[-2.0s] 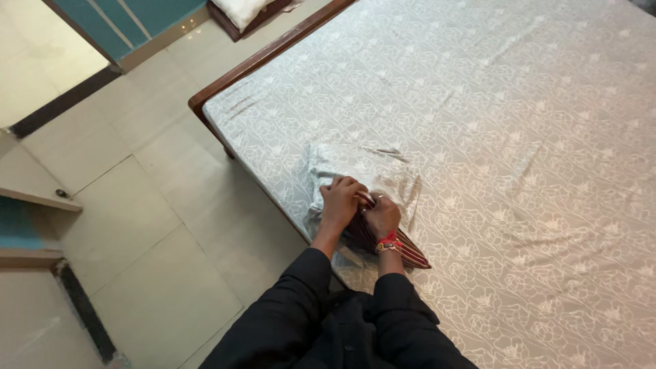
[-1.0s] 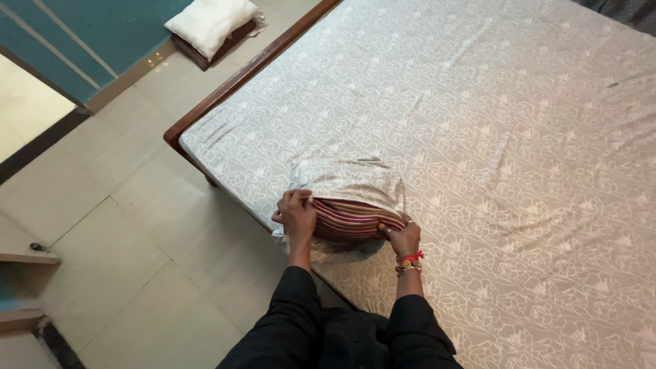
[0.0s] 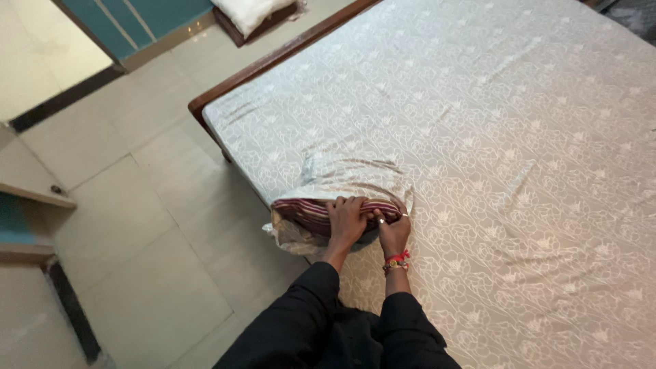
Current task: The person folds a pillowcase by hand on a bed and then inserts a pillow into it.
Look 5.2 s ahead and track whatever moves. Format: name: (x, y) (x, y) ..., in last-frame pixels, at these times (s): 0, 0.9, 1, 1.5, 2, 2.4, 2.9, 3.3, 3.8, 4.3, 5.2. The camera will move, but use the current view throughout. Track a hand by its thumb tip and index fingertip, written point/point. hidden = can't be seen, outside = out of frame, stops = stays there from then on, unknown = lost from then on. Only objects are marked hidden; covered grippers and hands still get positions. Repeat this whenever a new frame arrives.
maroon striped pillow: (333, 215) (316, 199) (311, 194) (290, 164) (285, 156) (291, 162) (298, 163) (273, 152) (276, 149) (283, 148) (296, 171)
light grey patterned pillowcase: (351, 184) (336, 170) (334, 167) (274, 184) (267, 186) (275, 193) (285, 198) (292, 188) (294, 189) (301, 182) (317, 201)
left hand: (366, 210)/(365, 199) (354, 194)/(351, 183) (346, 187)/(343, 177) (319, 162)/(328, 151) (322, 139)/(333, 130) (328, 150)/(342, 142) (336, 154)/(346, 147) (321, 136)/(322, 130) (317, 134)/(323, 128) (327, 133)/(333, 135) (346, 154)/(343, 144)
right hand: (376, 210)/(391, 197) (366, 195)/(389, 188) (362, 191)/(381, 185) (355, 175)/(373, 169) (376, 154)/(389, 150) (390, 164)/(386, 168) (400, 166)/(387, 173) (364, 140)/(356, 158) (356, 137)/(373, 144) (360, 148)/(371, 159) (362, 157)/(373, 161)

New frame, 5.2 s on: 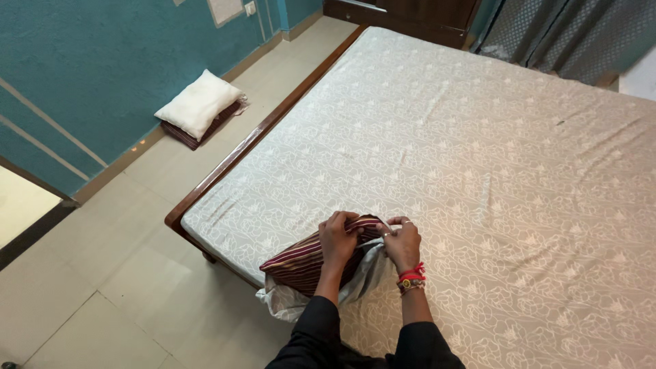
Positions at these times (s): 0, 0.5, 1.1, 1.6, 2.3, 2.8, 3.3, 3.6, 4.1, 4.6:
maroon striped pillow: (318, 260) (314, 256) (316, 266) (323, 261) (326, 268) (341, 283) (348, 284) (349, 282) (347, 264) (345, 267)
light grey patterned pillowcase: (351, 284) (345, 284) (347, 289) (352, 281) (353, 295) (360, 305) (363, 309) (363, 307) (348, 299) (348, 301)
left hand: (362, 227)/(356, 218) (363, 229)/(342, 224) (368, 240)/(351, 244) (375, 228)/(364, 219) (364, 234)/(357, 230) (374, 264)/(354, 247) (370, 271)/(347, 260) (367, 264)/(353, 259) (365, 244)/(364, 232) (351, 250)/(338, 236)
right hand: (379, 225)/(388, 225) (385, 214)/(388, 220) (382, 219)/(386, 224) (386, 209)/(392, 213) (364, 235)/(384, 209) (390, 233)/(388, 224) (404, 232)/(401, 225) (401, 233)/(399, 223) (370, 255)/(375, 223) (374, 244)/(383, 237)

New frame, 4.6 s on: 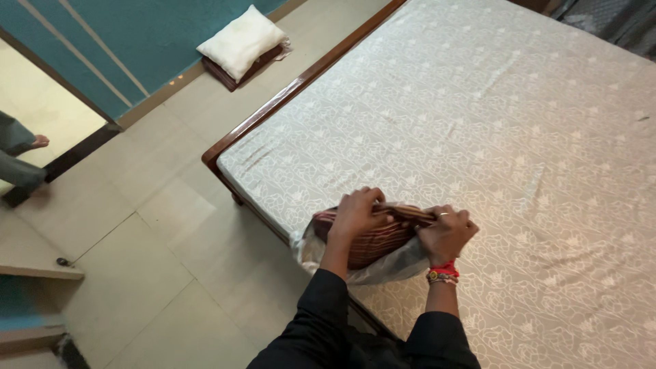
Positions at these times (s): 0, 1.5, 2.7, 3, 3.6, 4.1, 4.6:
maroon striped pillow: (381, 236) (451, 254) (480, 254) (467, 256) (456, 256) (463, 260) (459, 263)
light grey patterned pillowcase: (378, 270) (403, 279) (418, 250) (406, 249) (401, 242) stops
left hand: (392, 220)/(380, 203) (409, 211)/(390, 211) (451, 194)/(430, 192) (437, 199)/(421, 197) (422, 189)/(420, 192) (435, 195)/(427, 200) (436, 189)/(423, 191)
right hand: (416, 219)/(427, 214) (408, 220)/(424, 206) (452, 199)/(469, 197) (441, 199)/(465, 191) (424, 207)/(428, 211) (422, 214)/(436, 208) (421, 210)/(429, 206)

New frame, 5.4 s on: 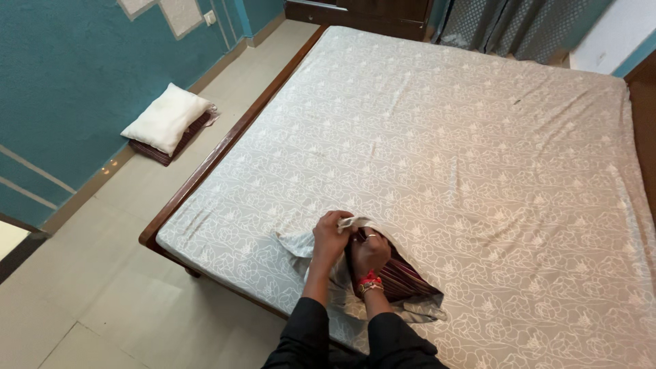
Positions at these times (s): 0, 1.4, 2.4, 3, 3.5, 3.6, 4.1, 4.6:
maroon striped pillow: (396, 272) (347, 241) (302, 262) (303, 265) (301, 261) (297, 262) (294, 256) (333, 274)
light grey patterned pillowcase: (340, 271) (333, 282) (303, 295) (302, 297) (301, 292) (297, 291) (310, 281) (303, 270)
left hand: (354, 227)/(349, 215) (296, 216)/(300, 199) (348, 247)/(349, 228) (347, 242)/(347, 226) (341, 237)/(341, 222) (339, 234)/(337, 220) (335, 226)/(333, 211) (355, 245)/(348, 228)
right hand: (356, 231)/(365, 226) (383, 241)/(398, 243) (358, 238)/(370, 230) (364, 227)/(368, 227) (361, 222)/(365, 219) (353, 224)/(360, 215) (334, 225)/(348, 207) (351, 226)/(363, 225)

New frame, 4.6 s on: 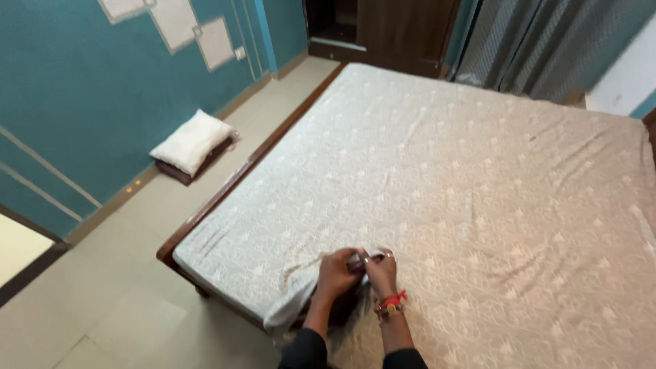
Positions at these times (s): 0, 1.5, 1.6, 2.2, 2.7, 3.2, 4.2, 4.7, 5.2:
maroon striped pillow: (342, 297) (325, 264) (324, 262) (340, 284) (343, 291) (346, 295) (330, 288) (337, 309) (336, 305)
light grey patterned pillowcase: (313, 292) (324, 285) (325, 286) (324, 304) (337, 321) (333, 290) (328, 309) (350, 320) (353, 302)
left hand: (364, 267)/(358, 251) (329, 213)/(326, 202) (329, 218)/(324, 206) (347, 244)/(348, 230) (357, 254)/(342, 238) (344, 245)/(340, 243) (330, 248)/(326, 240) (344, 283)/(330, 261) (338, 289)/(321, 277)
right hand: (361, 250)/(372, 249) (339, 244)/(349, 230) (351, 235)/(353, 231) (348, 244)/(364, 229) (365, 236)/(378, 241) (361, 234)/(368, 237) (334, 252)/(350, 219) (367, 253)/(374, 246) (383, 246)/(387, 246)

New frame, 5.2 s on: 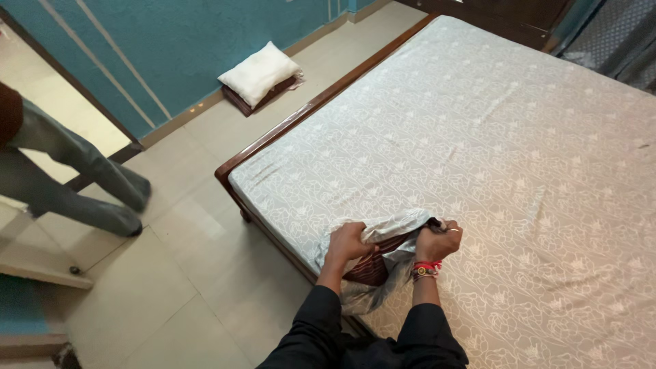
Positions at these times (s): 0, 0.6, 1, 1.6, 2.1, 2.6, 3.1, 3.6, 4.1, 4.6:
maroon striped pillow: (370, 263) (372, 255) (374, 257) (387, 247) (373, 242) (403, 260) (402, 260) (402, 268) (402, 281) (411, 290)
light grey patterned pillowcase: (387, 266) (376, 271) (378, 274) (379, 266) (376, 266) (365, 272) (358, 266) (356, 254) (359, 262) (363, 274)
left hand: (377, 250)/(363, 234) (370, 228)/(365, 219) (375, 227)/(372, 220) (376, 230)/(370, 210) (352, 216)/(357, 204) (357, 216)/(365, 211) (358, 219)/(364, 212) (349, 229)/(343, 217) (356, 236)/(353, 227) (352, 272)/(362, 247)
right hand: (435, 223)/(439, 225) (383, 238)/(384, 205) (384, 226)/(393, 216) (425, 231)/(431, 229) (367, 228)/(375, 208) (372, 221)/(378, 216) (373, 218)/(404, 206) (380, 239)/(393, 216) (381, 240)/(379, 238) (389, 246)/(387, 245)

